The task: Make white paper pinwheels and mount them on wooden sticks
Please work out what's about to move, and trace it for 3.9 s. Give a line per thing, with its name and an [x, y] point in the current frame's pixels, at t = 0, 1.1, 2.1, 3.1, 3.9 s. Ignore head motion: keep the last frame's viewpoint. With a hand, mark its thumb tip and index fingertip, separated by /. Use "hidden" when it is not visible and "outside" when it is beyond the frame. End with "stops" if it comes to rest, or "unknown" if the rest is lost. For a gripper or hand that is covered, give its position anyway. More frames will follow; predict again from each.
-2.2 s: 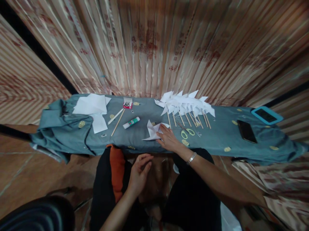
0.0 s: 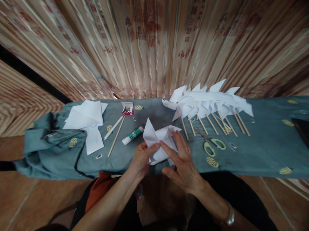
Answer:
white paper pinwheel: [160, 141] [161, 142] [172, 147] [174, 148] [171, 145]
left hand: [162, 145]/[160, 141] [162, 144]/[160, 140] [174, 150]/[170, 145] [174, 152]/[172, 148] [172, 147]/[170, 144]
right hand: [160, 169]/[161, 142] [167, 162]/[169, 139] [173, 148]/[175, 133] [174, 150]/[174, 136] [177, 147]/[177, 133]

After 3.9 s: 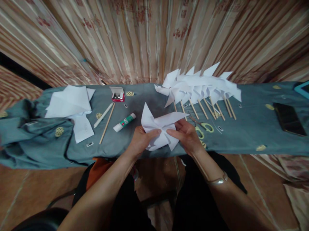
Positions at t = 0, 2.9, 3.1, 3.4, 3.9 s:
white paper pinwheel: [162, 130] [72, 96] [71, 96] [71, 96] [74, 97]
left hand: [163, 131]/[161, 128] [74, 100]/[74, 101] [73, 100]/[74, 101] [73, 100]/[75, 101] [77, 100]/[75, 98]
right hand: [168, 130]/[168, 118] [111, 98]/[110, 92] stops

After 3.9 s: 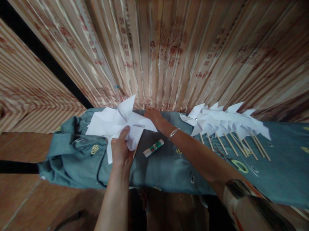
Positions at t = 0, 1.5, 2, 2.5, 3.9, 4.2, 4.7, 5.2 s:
white paper pinwheel: [128, 124] [132, 124] [133, 123] [133, 124] [178, 134] [181, 137] [178, 136] [184, 142]
metal thumbtack: hidden hidden hidden hidden [194, 153] [189, 156] [189, 164] [199, 173]
left hand: [129, 126]/[128, 125] [132, 126]/[131, 123] [133, 126]/[131, 123] [134, 126]/[131, 123] [180, 136]/[176, 133] [184, 140]/[179, 137] [182, 138]/[177, 135] [187, 145]/[184, 143]

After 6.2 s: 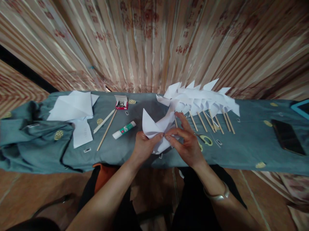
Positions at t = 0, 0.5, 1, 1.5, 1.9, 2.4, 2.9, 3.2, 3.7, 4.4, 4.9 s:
white paper pinwheel: [160, 130] [160, 130] [160, 133] [159, 134] [159, 134] [162, 138] [163, 141] [163, 139] [163, 139] [161, 139] [160, 139]
metal thumbtack: [164, 135] [165, 134] [165, 136] [164, 137] [163, 137] [162, 139] [163, 143] [163, 142] [163, 142] [162, 141] [161, 140]
left hand: [166, 134]/[163, 132] [166, 135]/[163, 131] [164, 137]/[163, 132] [165, 140]/[163, 135] [164, 139]/[161, 134] [164, 140]/[161, 136] [166, 143]/[163, 138] [165, 142]/[162, 137] [165, 141]/[161, 138] [163, 141]/[159, 140] [163, 142]/[158, 139]
right hand: [167, 136]/[166, 138] [167, 136]/[167, 137] [167, 137]/[167, 138] [166, 138]/[166, 139] [166, 138]/[166, 138] [170, 137]/[165, 135] [164, 144]/[162, 139] [164, 142]/[162, 139] [165, 142]/[161, 136] [162, 143]/[163, 139] [161, 141]/[159, 136]

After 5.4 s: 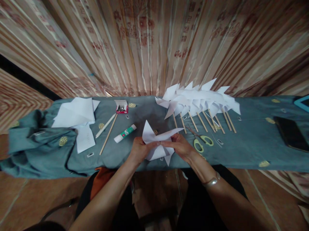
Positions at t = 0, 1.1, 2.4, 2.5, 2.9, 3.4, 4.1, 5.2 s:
white paper pinwheel: [160, 141] [159, 139] [151, 145] [151, 146] [152, 145] [160, 144] [164, 163] [177, 161]
wooden stick: [109, 135] [109, 135] [109, 135] [109, 135] [109, 135] [110, 130] [154, 159] [163, 167]
left hand: [162, 143]/[158, 141] [161, 140]/[157, 136] [155, 148]/[153, 142] [153, 149]/[152, 143] [147, 149]/[147, 142] [109, 134]/[113, 128] [155, 160]/[155, 158] [164, 164]/[164, 162]
right hand: [160, 144]/[159, 138] [161, 141]/[159, 136] [153, 149]/[151, 144] [152, 149]/[150, 145] [154, 148]/[152, 143] [163, 147]/[160, 141] [170, 162]/[168, 161] [182, 159]/[180, 152]

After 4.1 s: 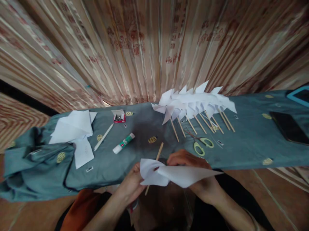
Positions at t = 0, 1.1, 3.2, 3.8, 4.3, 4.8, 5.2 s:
white paper pinwheel: [164, 173] [177, 171] [156, 162] stops
wooden stick: [154, 169] [165, 176] [163, 202] [164, 199] [163, 199] [155, 202] [159, 201]
left hand: [155, 170]/[156, 167] [165, 174]/[165, 171] [164, 183]/[160, 182] [164, 182]/[161, 180] [164, 181]/[161, 179] [155, 193]/[164, 192] [158, 191]/[167, 195]
right hand: [170, 171]/[168, 171] [181, 167]/[178, 160] [157, 163]/[161, 157] [156, 164]/[156, 158] [156, 163]/[155, 157] [156, 163]/[154, 157] [155, 163]/[157, 157]

